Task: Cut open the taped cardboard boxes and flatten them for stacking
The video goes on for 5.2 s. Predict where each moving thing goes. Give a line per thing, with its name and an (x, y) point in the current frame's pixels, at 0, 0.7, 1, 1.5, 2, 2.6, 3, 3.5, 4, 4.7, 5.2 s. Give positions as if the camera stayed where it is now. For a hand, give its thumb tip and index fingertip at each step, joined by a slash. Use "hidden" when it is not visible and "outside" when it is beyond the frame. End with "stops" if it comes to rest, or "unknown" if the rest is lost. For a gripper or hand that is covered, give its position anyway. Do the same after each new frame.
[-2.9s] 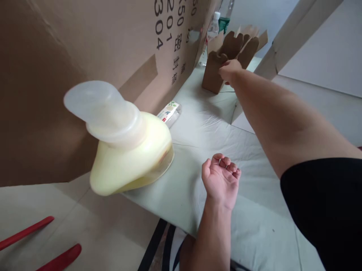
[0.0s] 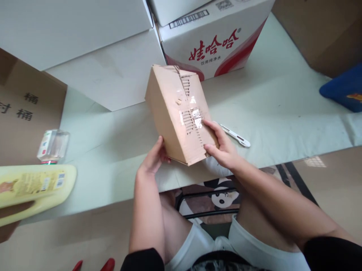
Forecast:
small brown cardboard box with torn tape: (178, 113) (161, 146) (160, 146) (156, 148) (159, 145) (160, 145) (156, 144) (158, 143) (156, 142) (160, 141) (163, 139)
white utility knife: (235, 135) (235, 135) (235, 135) (235, 135) (235, 135) (235, 135) (235, 135) (235, 135) (235, 135) (230, 131) (218, 135)
left hand: (165, 137)/(176, 144) (136, 144)/(118, 128) unknown
right hand: (203, 147)/(199, 123) (194, 163)/(186, 149) (193, 162)/(185, 148) (186, 171)/(184, 148) (190, 162)/(176, 162) (189, 171)/(182, 153) (191, 157)/(181, 150) (190, 165)/(177, 159) (190, 165)/(176, 160) (233, 136)/(236, 130) (224, 155)/(221, 148)

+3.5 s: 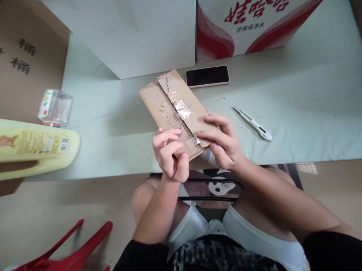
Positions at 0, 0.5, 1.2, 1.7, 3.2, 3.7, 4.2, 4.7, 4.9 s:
small brown cardboard box with torn tape: (178, 115) (176, 114) (182, 113) (185, 111) (184, 111) (181, 112) (151, 104) (196, 111) (195, 112)
white utility knife: (253, 124) (253, 124) (249, 120) (250, 117) (256, 187) (256, 112) (238, 111) stops
left hand: (182, 154)/(183, 145) (184, 160)/(191, 141) (195, 156)/(198, 143) (202, 149)/(202, 145) (199, 150)/(202, 146) (199, 149)/(185, 134) (121, 138)/(120, 124) (156, 124)/(148, 116) unknown
right hand: (210, 146)/(196, 137) (209, 146)/(196, 138) (252, 126)/(255, 120) (251, 141)/(249, 133) (251, 190)/(240, 193) (237, 128)/(244, 113) (221, 139)/(222, 127) (216, 152)/(214, 143) (214, 157)/(213, 154)

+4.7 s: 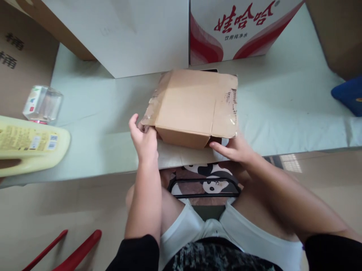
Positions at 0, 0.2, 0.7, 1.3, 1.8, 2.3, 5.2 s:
small brown cardboard box with torn tape: (189, 108) (188, 108) (190, 111) (196, 132) (184, 128) (160, 116) (286, 21)
right hand: (208, 144)/(207, 137) (207, 150)/(206, 147) (224, 130)/(223, 121) (240, 123)/(233, 127) (234, 130)/(224, 128) (218, 123)/(219, 115) unknown

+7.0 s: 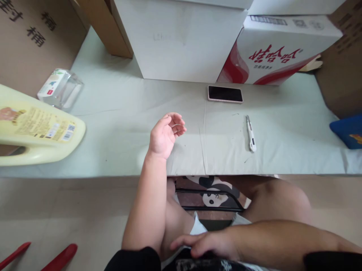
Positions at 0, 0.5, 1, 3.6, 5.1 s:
small brown cardboard box with taped seam: (109, 30) (109, 30) (109, 30) (254, 131) (250, 127)
left hand: (170, 117)/(177, 119) (195, 125)/(199, 128) (138, 118)/(148, 118) (198, 130)/(202, 124) (191, 119)/(185, 131)

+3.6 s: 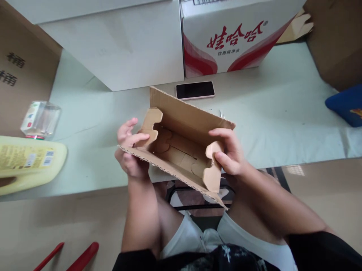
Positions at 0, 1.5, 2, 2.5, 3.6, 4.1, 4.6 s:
small brown cardboard box with taped seam: (178, 147) (173, 144) (177, 152) (179, 152) (166, 147) (158, 111) (194, 114)
left hand: (117, 156)/(147, 138) (115, 144)/(131, 149) (144, 138)/(147, 130) (143, 139)/(145, 129) (122, 136)/(123, 128) unknown

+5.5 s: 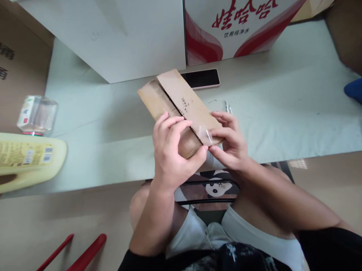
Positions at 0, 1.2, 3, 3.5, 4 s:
left hand: (204, 145)/(195, 126) (180, 138)/(180, 139) (190, 143)/(196, 143) (191, 141)/(195, 146) (188, 144)/(195, 145)
right hand: (208, 149)/(205, 138) (208, 145)/(202, 140) outside unknown

